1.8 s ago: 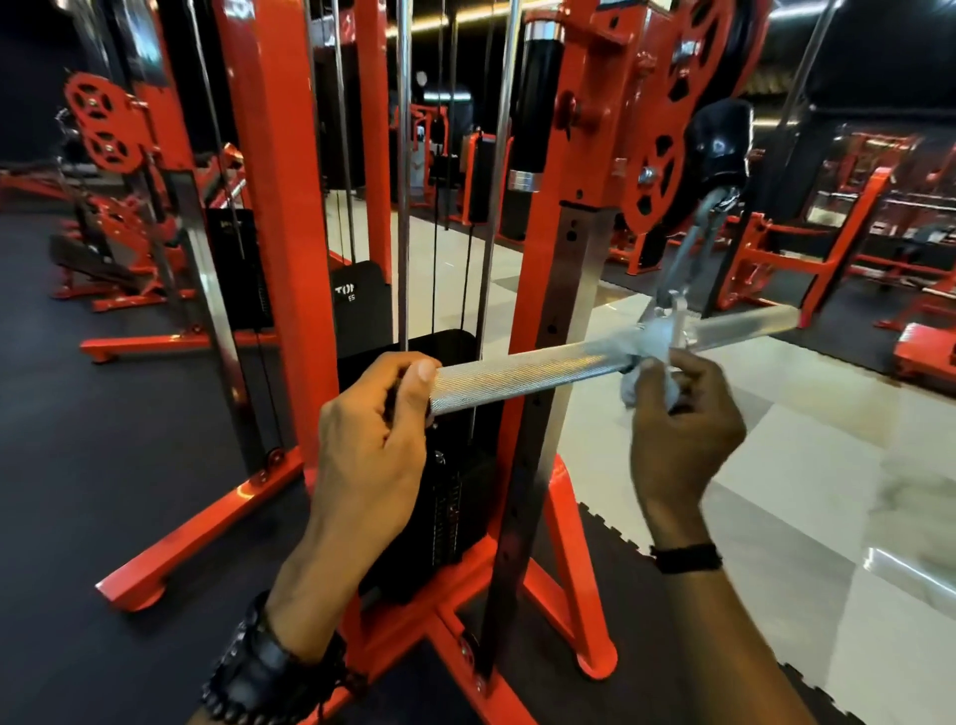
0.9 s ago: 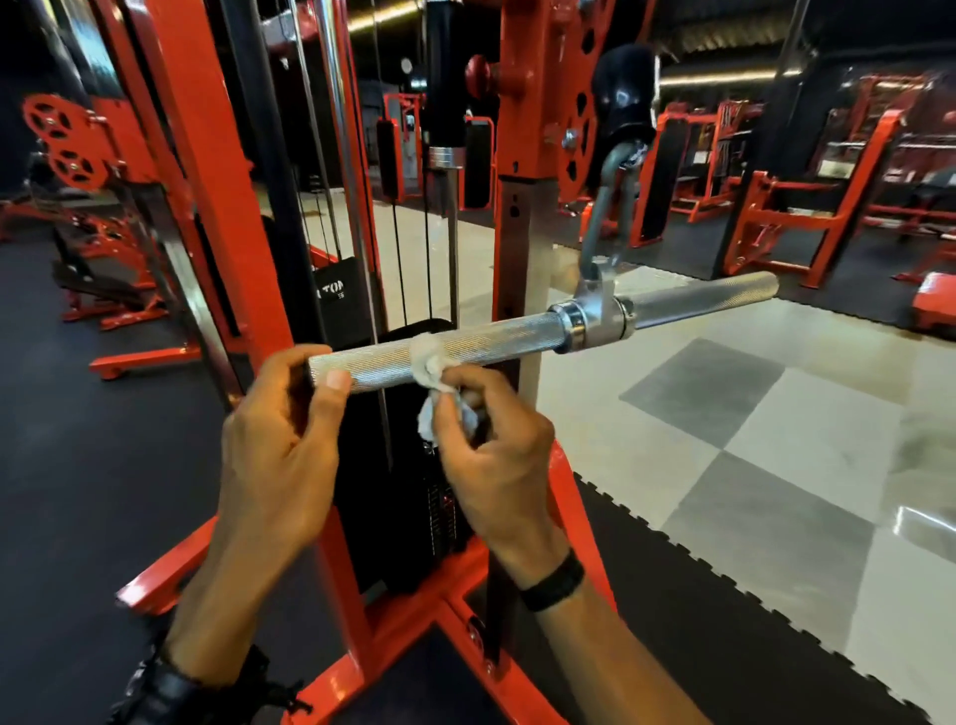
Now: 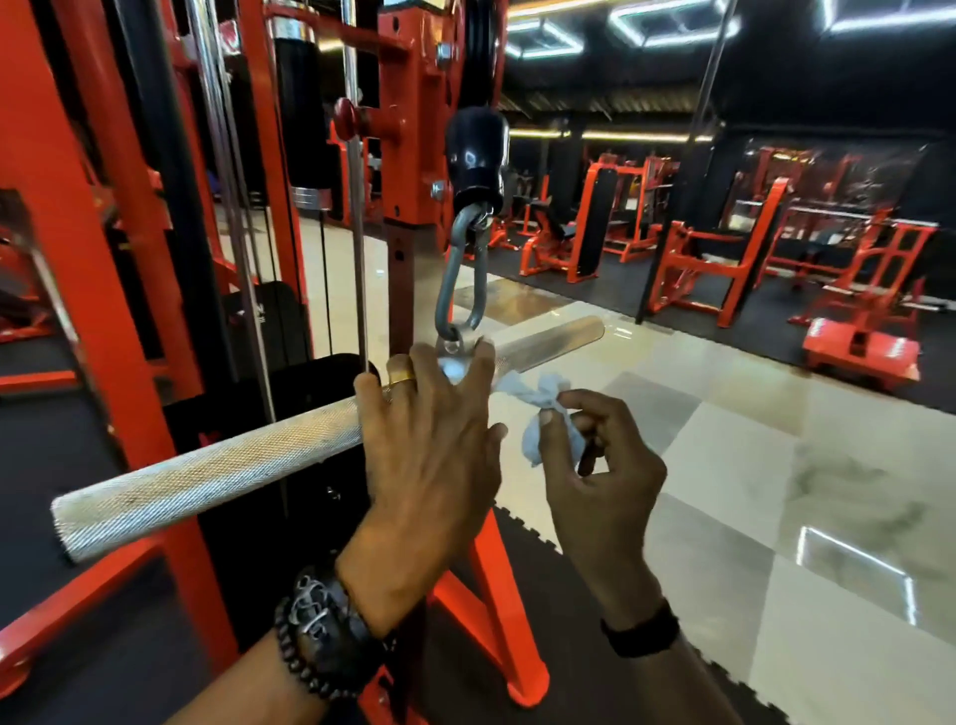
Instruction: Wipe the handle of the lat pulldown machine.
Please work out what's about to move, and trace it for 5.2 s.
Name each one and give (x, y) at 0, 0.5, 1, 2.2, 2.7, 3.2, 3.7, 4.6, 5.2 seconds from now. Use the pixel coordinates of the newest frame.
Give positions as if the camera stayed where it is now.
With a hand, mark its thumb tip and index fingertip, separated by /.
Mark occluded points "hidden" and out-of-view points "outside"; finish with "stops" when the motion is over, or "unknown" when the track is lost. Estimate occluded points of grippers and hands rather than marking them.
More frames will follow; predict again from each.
crumpled white wipe: (544, 411) (542, 374) (595, 356) (586, 358) (597, 341) (533, 368) (536, 376) (659, 307) (619, 332)
knurled steel straight bar handle: (453, 374) (459, 388) (465, 402) (471, 396) (470, 395) (479, 397) (475, 401) (499, 401) (478, 389)
left hand: (490, 426)/(470, 347) (464, 430)/(458, 368) (487, 431)/(466, 373) (458, 417)/(486, 336) (468, 417)/(484, 343) (483, 423)/(491, 352) (466, 442)/(484, 360) (492, 425)/(516, 342) (450, 421)/(484, 359)
right hand: (551, 409)/(561, 398) (550, 372)/(554, 357) (613, 341)/(610, 341) (587, 347)/(585, 341) (600, 331)/(596, 331) (566, 351)/(558, 350) (547, 373)/(539, 361) (654, 319)/(648, 318) (626, 326)/(618, 329)

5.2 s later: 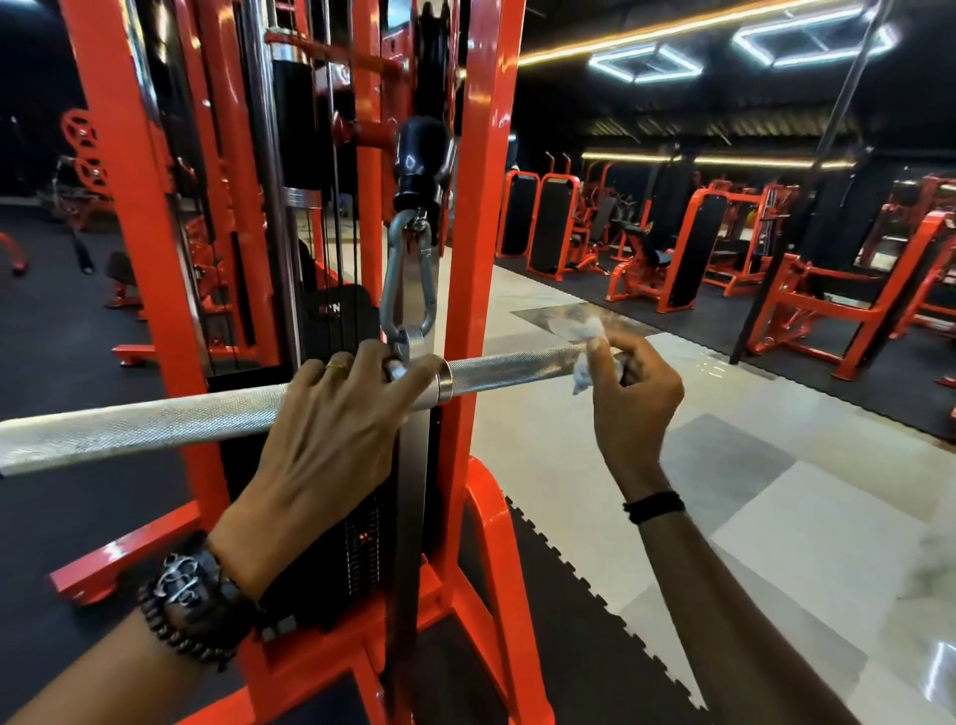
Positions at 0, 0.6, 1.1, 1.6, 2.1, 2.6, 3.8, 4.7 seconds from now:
crumpled white wipe: (586, 348) (501, 373) (475, 379) (478, 385) (549, 371) (469, 377) (614, 331) (519, 371)
left hand: (382, 411)/(418, 355) (391, 422)/(417, 355) (404, 425)/(430, 358) (400, 443)/(434, 364) (376, 417)/(438, 350) (368, 408)/(416, 348) (370, 437)/(426, 358) (406, 410)/(450, 328)
right hand: (592, 342)/(586, 345) (534, 358)/(531, 355) (492, 379)/(490, 364) (489, 386)/(486, 369) (557, 360)/(555, 356) (484, 378)/(486, 363) (621, 327)/(617, 325) (522, 355)/(519, 348)

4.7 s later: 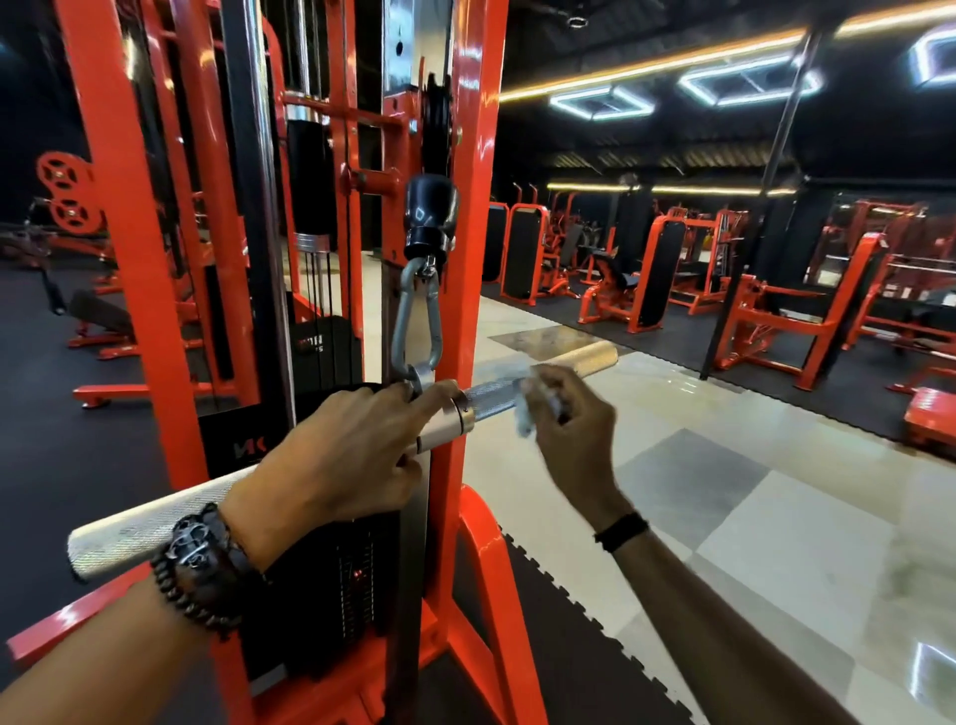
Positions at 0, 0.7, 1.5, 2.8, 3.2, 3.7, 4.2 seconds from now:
crumpled white wipe: (527, 399) (602, 359) (654, 471) hidden hidden hidden hidden
left hand: (427, 442)/(466, 362) (431, 447)/(465, 363) (609, 479)/(588, 446) unknown
right hand: (529, 384)/(526, 378) (617, 356)/(611, 358) (681, 447)/(664, 430) unknown

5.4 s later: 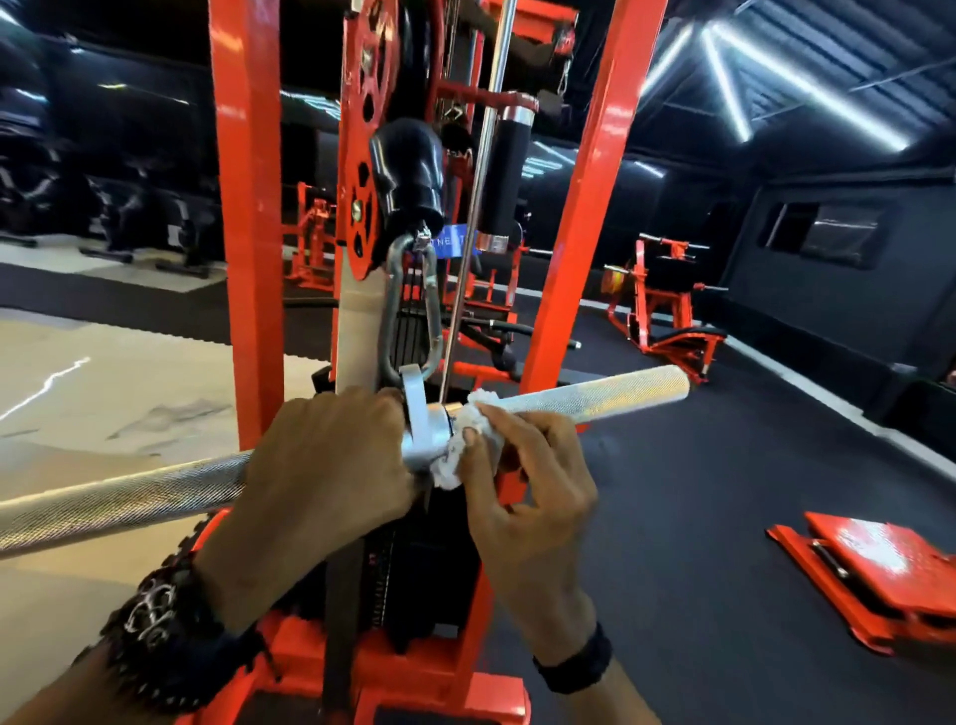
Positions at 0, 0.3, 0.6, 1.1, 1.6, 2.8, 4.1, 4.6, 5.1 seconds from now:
crumpled white wipe: (465, 438) (638, 393) (495, 415) (617, 402) (685, 381) (571, 386) (562, 395) (647, 390) (598, 392)
knurled steel straight bar handle: (421, 439) (418, 449) (417, 451) (424, 456) (425, 449) (398, 422) (424, 423) (421, 417) (418, 411)
left hand: (415, 464)/(388, 433) (376, 514)/(357, 468) (398, 487)/(375, 453) (389, 516)/(364, 478) (391, 505)/(363, 467) (337, 447)/(354, 389) (389, 460)/(369, 402) unknown
right hand: (485, 426)/(493, 407) (655, 383)/(653, 375) (495, 426)/(498, 406) (606, 417)/(603, 404) (708, 387)/(706, 381) (591, 379)/(584, 397) (550, 391)/(553, 392) (662, 394)/(656, 389) (619, 385)/(617, 390)

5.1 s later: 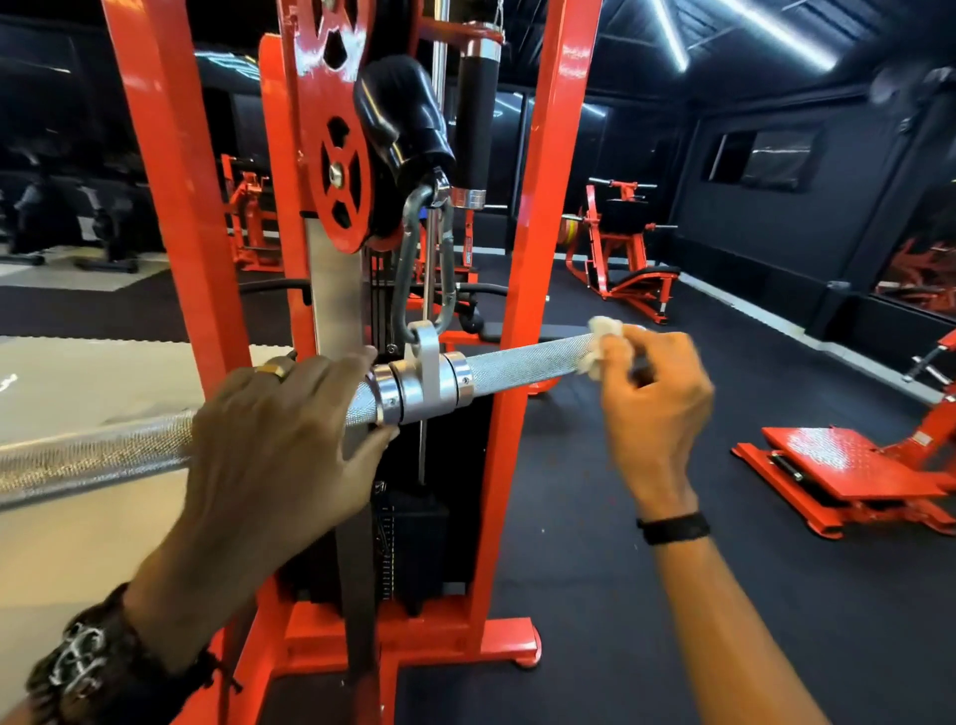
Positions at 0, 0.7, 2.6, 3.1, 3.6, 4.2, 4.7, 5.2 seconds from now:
crumpled white wipe: (599, 344) (613, 346) (626, 343) (596, 351) (507, 359) (560, 370) (446, 402) (233, 508)
knurled steel straight bar handle: (426, 387) (430, 395) (424, 384) (429, 384) (432, 389) (383, 403) (282, 428) (283, 440)
left hand: (376, 432)/(352, 370) (347, 409)/(337, 381) (350, 422)/(315, 405) (340, 423)/(338, 379) (326, 416)/(341, 381) (267, 452)/(249, 394) outside outside
right hand: (620, 334)/(617, 339) (623, 334)/(620, 342) (634, 329)/(629, 349) (604, 344)/(600, 362) (536, 352)/(539, 367) (566, 360)/(562, 372) (452, 388)/(454, 388) (247, 487)/(266, 463)

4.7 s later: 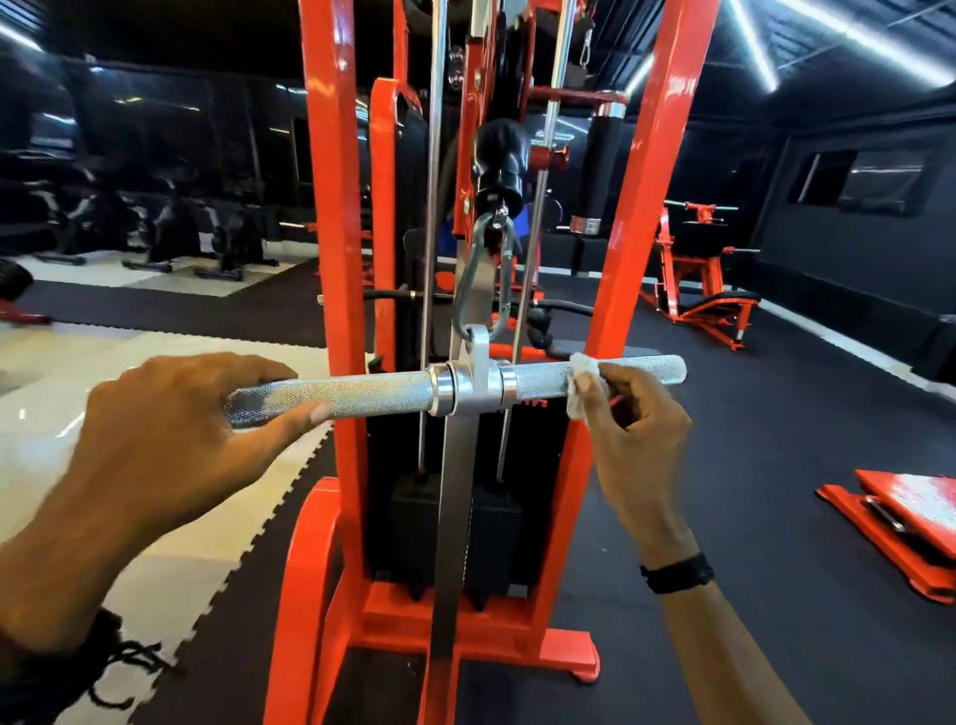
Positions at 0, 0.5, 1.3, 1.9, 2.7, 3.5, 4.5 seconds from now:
crumpled white wipe: (581, 383) (449, 436) (403, 410) (412, 397) (455, 395) (350, 447) (400, 415)
knurled steel straight bar handle: (475, 387) (491, 390) (482, 403) (482, 396) (467, 395) (463, 392) (502, 407)
left hand: (320, 404)/(295, 381) (286, 474)/(278, 438) (171, 388)/(290, 461) (251, 448)/(274, 464) (258, 477)/(277, 477) (241, 456)/(257, 466) (238, 424)/(253, 465)
right hand: (587, 372)/(588, 372) (460, 422)/(469, 409) (431, 405)/(435, 403) (441, 389)/(446, 390) (450, 397)/(451, 392) (344, 456)/(347, 458) (435, 413)/(442, 415)

